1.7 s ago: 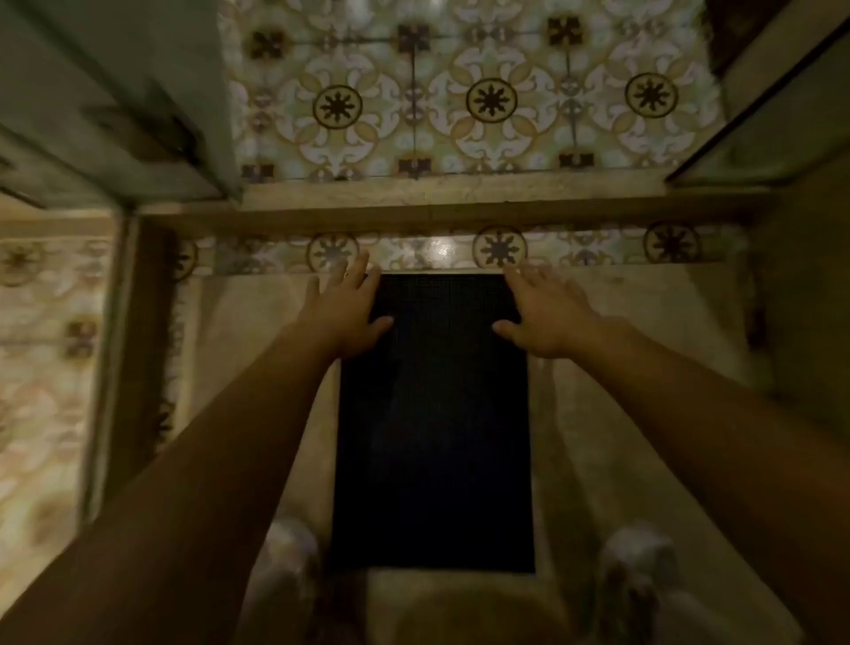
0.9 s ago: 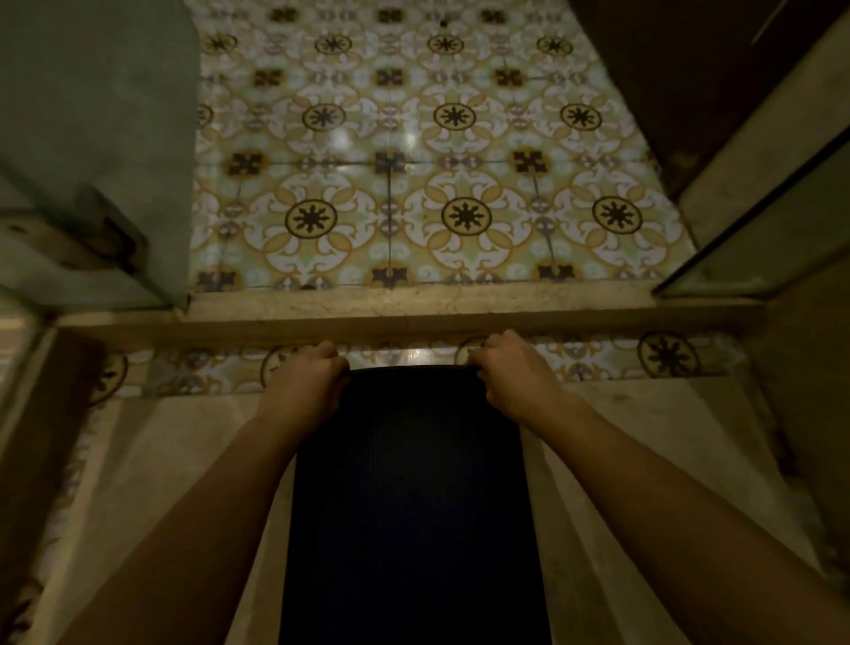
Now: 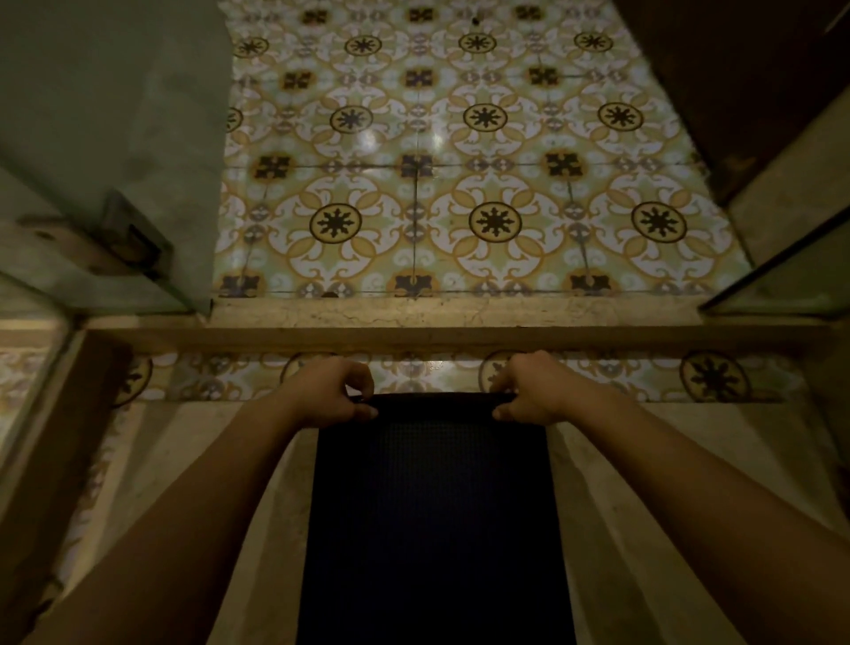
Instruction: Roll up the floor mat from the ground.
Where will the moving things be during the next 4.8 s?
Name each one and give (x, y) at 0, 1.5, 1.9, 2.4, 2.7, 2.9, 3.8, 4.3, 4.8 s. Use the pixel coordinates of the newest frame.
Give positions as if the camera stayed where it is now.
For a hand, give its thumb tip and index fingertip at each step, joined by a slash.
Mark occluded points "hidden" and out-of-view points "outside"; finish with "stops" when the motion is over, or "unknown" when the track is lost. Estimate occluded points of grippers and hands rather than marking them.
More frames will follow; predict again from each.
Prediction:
black floor mat: (434, 525) (437, 531) (438, 539) (439, 547) (439, 554) (441, 555) (441, 568) (444, 540) (444, 541)
left hand: (375, 413)/(368, 400) (375, 413)/(383, 395) (372, 413)/(381, 397) (375, 421)/(390, 395) (372, 417)/(380, 407) (373, 429)/(380, 419) (371, 428)/(377, 420) (374, 416)/(382, 391) (372, 423)/(380, 407)
right hand: (494, 412)/(492, 395) (517, 405)/(496, 381) (514, 405)/(497, 390) (517, 419)/(498, 395) (523, 425)/(501, 404) (517, 423)/(500, 400) (529, 443)/(514, 425) (522, 417)/(508, 389) (526, 420)/(515, 397)

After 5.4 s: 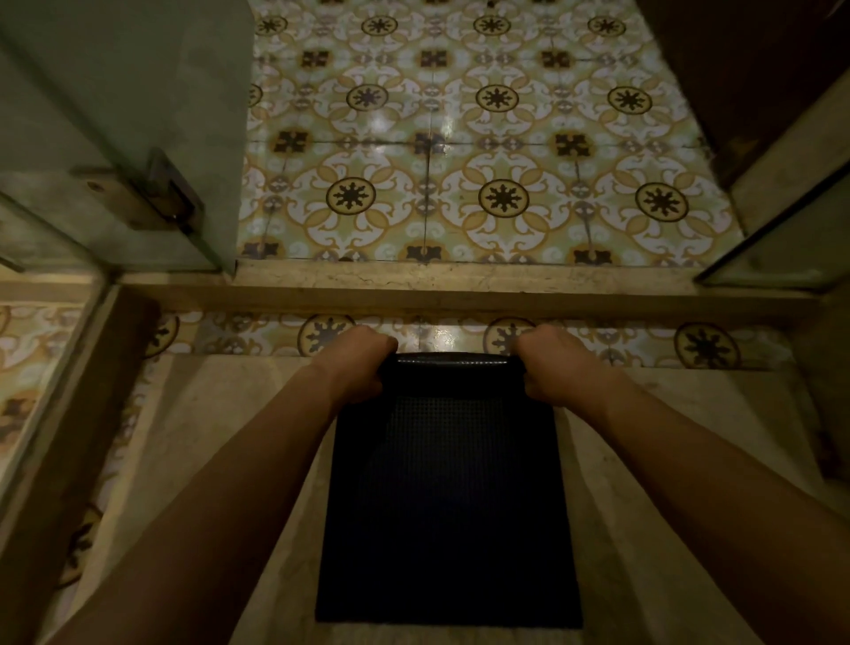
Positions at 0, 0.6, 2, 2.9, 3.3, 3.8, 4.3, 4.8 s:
black floor mat: (448, 487) (449, 494) (448, 504) (453, 494) (448, 443) (448, 449) (449, 454) (457, 434)
left hand: (377, 371)/(384, 361) (378, 388)/(385, 373) (380, 422)/(387, 398) (381, 414)/(392, 385) (389, 373)/(395, 349) (387, 391)/(396, 369) (383, 400)/(400, 372) (386, 386)/(397, 365)
right hand: (531, 378)/(525, 365) (533, 378)/(515, 365) (539, 423)/(529, 400) (541, 411)/(523, 389) (542, 385)/(527, 352) (536, 398)/(524, 367) (541, 415)/(535, 396) (543, 395)/(532, 371)

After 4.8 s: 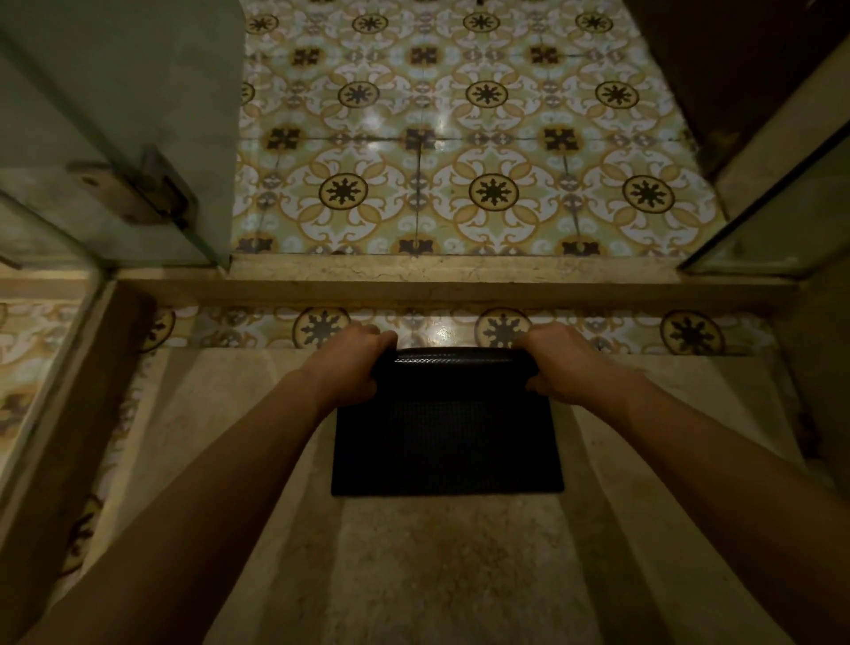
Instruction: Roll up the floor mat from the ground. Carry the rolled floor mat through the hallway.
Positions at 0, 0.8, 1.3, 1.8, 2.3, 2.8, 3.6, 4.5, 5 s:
black floor mat: (448, 420) (447, 428) (447, 432) (447, 441) (446, 449) (447, 456) (446, 471) (475, 413) hidden
left hand: (378, 374)/(388, 354) (375, 395)/(382, 375) (377, 404)/(390, 379) (382, 418)/(391, 385) (376, 434)/(383, 409) (371, 453)/(390, 414) (368, 499)/(384, 441) (357, 431)/(401, 360) unknown
right hand: (532, 381)/(520, 358) (532, 399)/(518, 367) (532, 401)/(518, 376) (537, 417)/(523, 389) (537, 433)/(522, 409) (526, 452)/(512, 411) (536, 500)/(516, 438) (588, 471)/(574, 400) unknown

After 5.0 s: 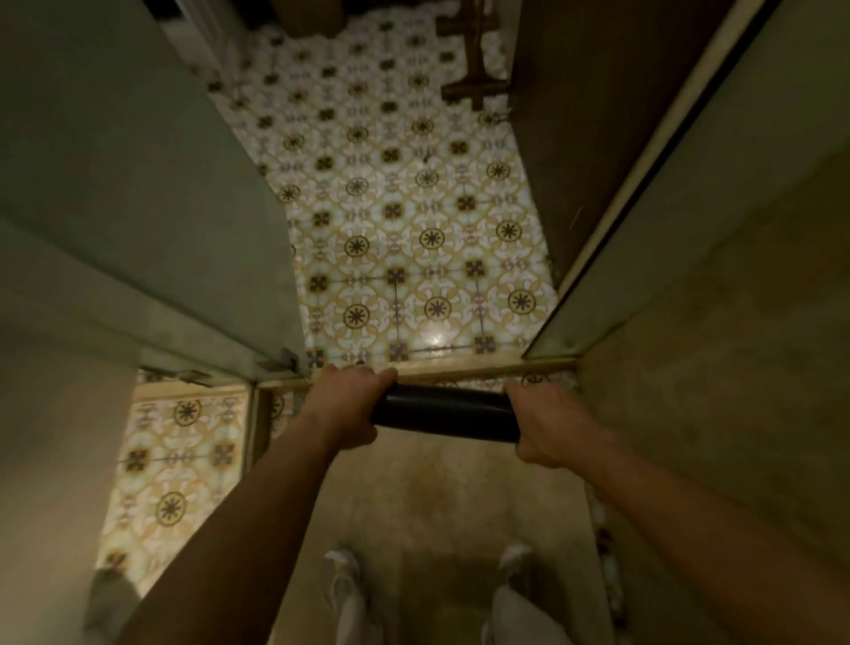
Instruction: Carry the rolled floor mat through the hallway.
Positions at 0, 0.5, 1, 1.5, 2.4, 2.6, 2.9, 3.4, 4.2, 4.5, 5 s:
black floor mat: (446, 411) (455, 252) (328, 42) outside outside outside outside outside outside outside outside
left hand: (371, 420)/(392, 387) (347, 311)/(357, 259) (229, 88)/(242, 45) outside outside outside outside outside outside outside outside
right hand: (519, 445)/(511, 403) (573, 274)/(555, 213) (438, 58)/(422, 13) outside outside outside outside outside outside outside outside

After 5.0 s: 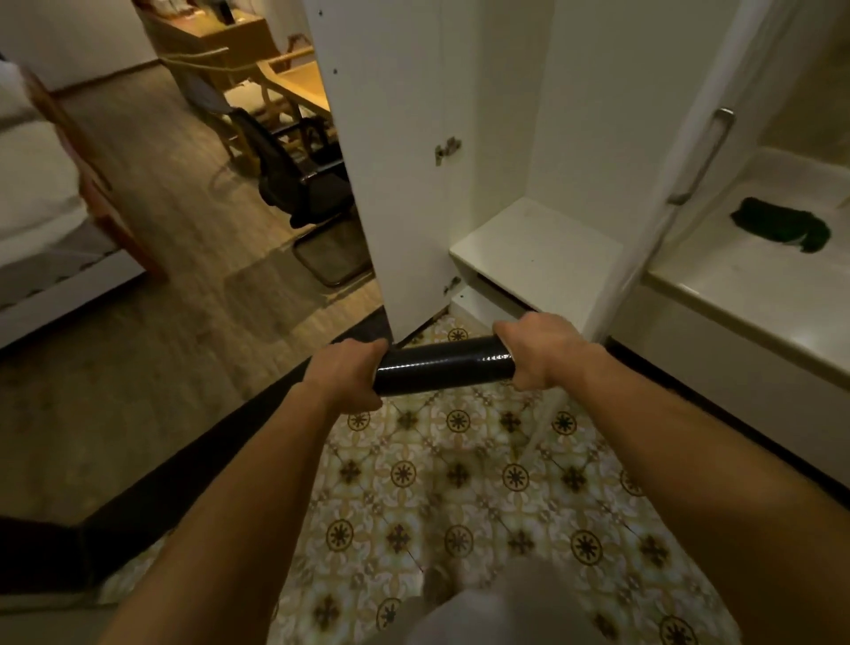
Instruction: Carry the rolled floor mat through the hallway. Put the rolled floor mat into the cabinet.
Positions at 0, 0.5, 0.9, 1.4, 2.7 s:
black floor mat: (444, 366) (442, 264) (449, 187) (495, 138) (548, 207)
left hand: (380, 400)/(388, 363) (393, 289)/(399, 262) (408, 208)/(410, 184) (443, 125)/(448, 120) (528, 194)/(525, 198)
right hand: (512, 380)/(498, 345) (499, 278)/(489, 254) (501, 204)/(496, 184) (532, 163)/(535, 160) (574, 213)/(578, 221)

